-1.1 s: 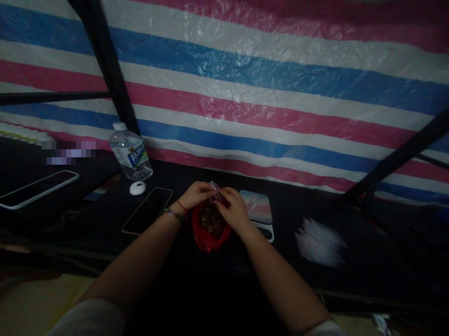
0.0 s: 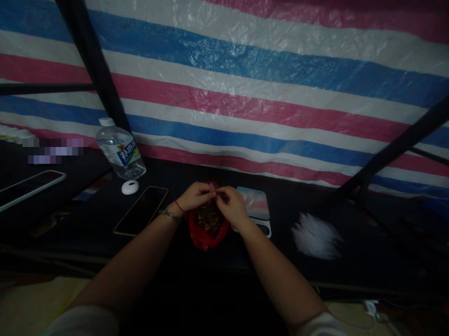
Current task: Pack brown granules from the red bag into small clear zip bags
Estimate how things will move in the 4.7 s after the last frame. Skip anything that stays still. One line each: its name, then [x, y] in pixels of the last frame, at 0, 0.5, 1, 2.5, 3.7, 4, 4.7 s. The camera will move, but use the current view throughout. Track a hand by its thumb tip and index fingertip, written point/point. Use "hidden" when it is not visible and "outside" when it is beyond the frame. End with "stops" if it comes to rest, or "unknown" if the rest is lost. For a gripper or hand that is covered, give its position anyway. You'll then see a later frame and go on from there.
small clear zip bag (granule pouch): [214, 192] [219, 196] [213, 188] [217, 194] [209, 194] [206, 202] [210, 196]
left hand: [216, 196]/[213, 201] [214, 198]/[209, 204] [204, 187]/[209, 190] [208, 181]/[208, 177] [203, 187]/[210, 181] [201, 187]/[208, 181] [204, 184]/[207, 182]
right hand: [218, 197]/[215, 195] [227, 194]/[226, 199] [227, 191]/[230, 178] [223, 195]/[219, 191] [223, 200]/[215, 199] [223, 202]/[216, 203] [222, 194]/[220, 194]

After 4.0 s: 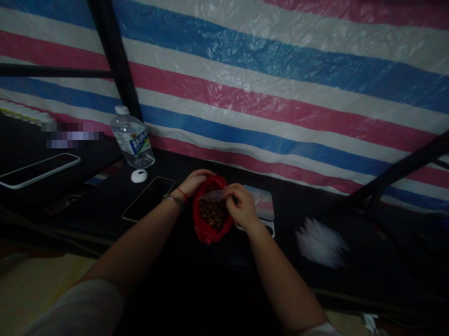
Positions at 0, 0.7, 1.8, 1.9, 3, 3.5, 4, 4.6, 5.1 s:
small clear zip bag (granule pouch): [213, 196] [217, 190] [226, 182] [226, 182] [224, 181] [219, 169] [315, 235] hidden hidden
stack of clear zip bags: [321, 244] [321, 244] [321, 244] [321, 244] [321, 244] [321, 244] [328, 242] [319, 238] [306, 241]
left hand: [208, 181]/[215, 176] [211, 179]/[214, 177] [214, 185]/[213, 187] [214, 184]/[212, 187] [216, 189]/[215, 190] [218, 177]/[212, 178] [314, 245]/[308, 211] [324, 257]/[318, 225] [322, 266]/[311, 222]
right hand: [230, 198]/[223, 198] [229, 190]/[227, 190] [241, 180]/[237, 181] [242, 180]/[238, 180] [231, 185]/[230, 183] [260, 184]/[263, 173] [335, 249]/[347, 221] [357, 234]/[345, 215] [317, 251]/[310, 231]

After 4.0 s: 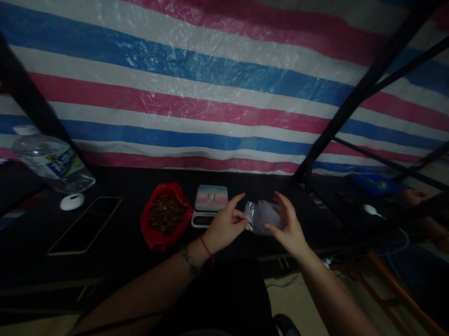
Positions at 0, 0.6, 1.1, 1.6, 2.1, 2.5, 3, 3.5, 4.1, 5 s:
stack of clear zip bags: [268, 217] [270, 217] [263, 222] [258, 230] [258, 231] [256, 231] [257, 233] [255, 235] [264, 224] [265, 220]
left hand: [249, 224]/[246, 196] [268, 231]/[263, 206] [270, 239]/[260, 205] [267, 229]/[260, 209] [267, 229]/[258, 210] [263, 227]/[258, 212] [263, 227]/[257, 214] [258, 227]/[255, 215] [255, 224]/[256, 199] [264, 221]/[253, 199]
right hand: [265, 221]/[272, 197] [292, 205]/[283, 192] [267, 227]/[261, 213] [263, 251]/[261, 228] [258, 253]/[259, 228] [260, 246]/[258, 230] [259, 249]/[257, 235] [257, 249]/[255, 233] [274, 230]/[276, 217] [275, 230]/[282, 212]

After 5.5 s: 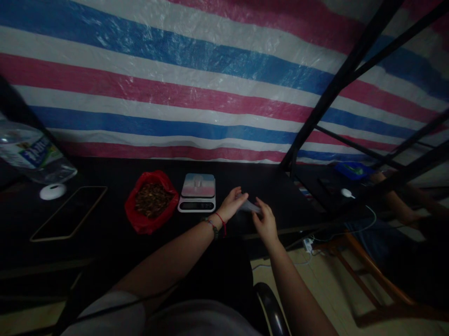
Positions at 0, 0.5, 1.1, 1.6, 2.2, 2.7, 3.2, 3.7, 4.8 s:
stack of clear zip bags: [250, 206] [250, 209] [251, 214] [254, 223] [248, 226] [220, 211] [239, 218] stops
left hand: [246, 197]/[241, 188] [239, 211]/[243, 194] [242, 211]/[244, 209] [239, 219]/[238, 216] [227, 220]/[231, 218] [204, 208]/[203, 206] [224, 212]/[226, 209] [228, 219]/[234, 209] [232, 221]/[231, 220]
right hand: [255, 212]/[255, 199] [252, 214]/[265, 195] [252, 215]/[251, 209] [265, 224]/[261, 221] [270, 225]/[265, 222] [279, 210]/[278, 208] [256, 222]/[250, 217] [249, 225]/[243, 220] [245, 224]/[242, 225]

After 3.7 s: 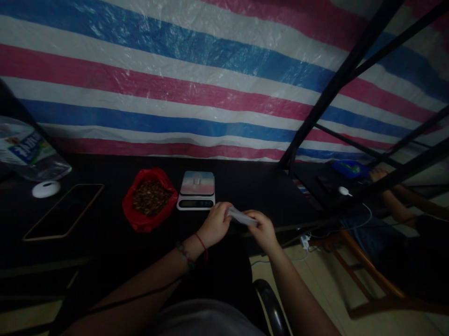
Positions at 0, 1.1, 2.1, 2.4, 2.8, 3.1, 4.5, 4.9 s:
stack of clear zip bags: [241, 217] [241, 218] [234, 252] [228, 246] [214, 245] [207, 237] [236, 189] [236, 189]
small clear plastic cup: [197, 182] [197, 182] [197, 182] [197, 182] [197, 182] [197, 182] [201, 175] [208, 174]
left hand: [228, 217]/[233, 207] [232, 219]/[231, 218] [225, 239]/[220, 242] [217, 237]/[216, 240] [209, 232]/[207, 237] [200, 224]/[198, 231] [155, 169]/[159, 170] [161, 188]/[163, 180]
right hand: [248, 223]/[243, 218] [244, 222]/[242, 223] [223, 233]/[228, 238] [218, 229]/[227, 235] [204, 227]/[213, 232] [199, 218]/[203, 224] [197, 179]/[197, 172] [207, 169]/[209, 168]

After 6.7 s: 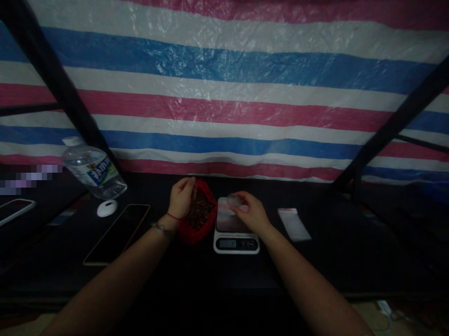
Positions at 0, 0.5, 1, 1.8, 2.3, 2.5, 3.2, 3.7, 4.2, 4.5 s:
small clear plastic cup: [235, 202] [224, 214] [226, 215] [227, 216] [226, 215] [225, 214] [227, 216] [229, 216] [233, 208] [235, 204]
left hand: [196, 178]/[196, 189] [207, 187]/[209, 195] [210, 190]/[213, 199] [200, 185]/[203, 193] [211, 190]/[216, 199] [211, 191]/[219, 201] [218, 197]/[226, 198] [220, 204]/[236, 205] [228, 202]/[232, 190] [237, 206]/[236, 196]
right hand: [233, 207]/[233, 195] [221, 222]/[222, 209] [221, 223]/[220, 208] [223, 220]/[221, 206] [223, 219]/[222, 209] [222, 219]/[222, 208] [219, 223]/[220, 211] [222, 221]/[222, 212] [227, 213]/[229, 202] [232, 209]/[231, 198]

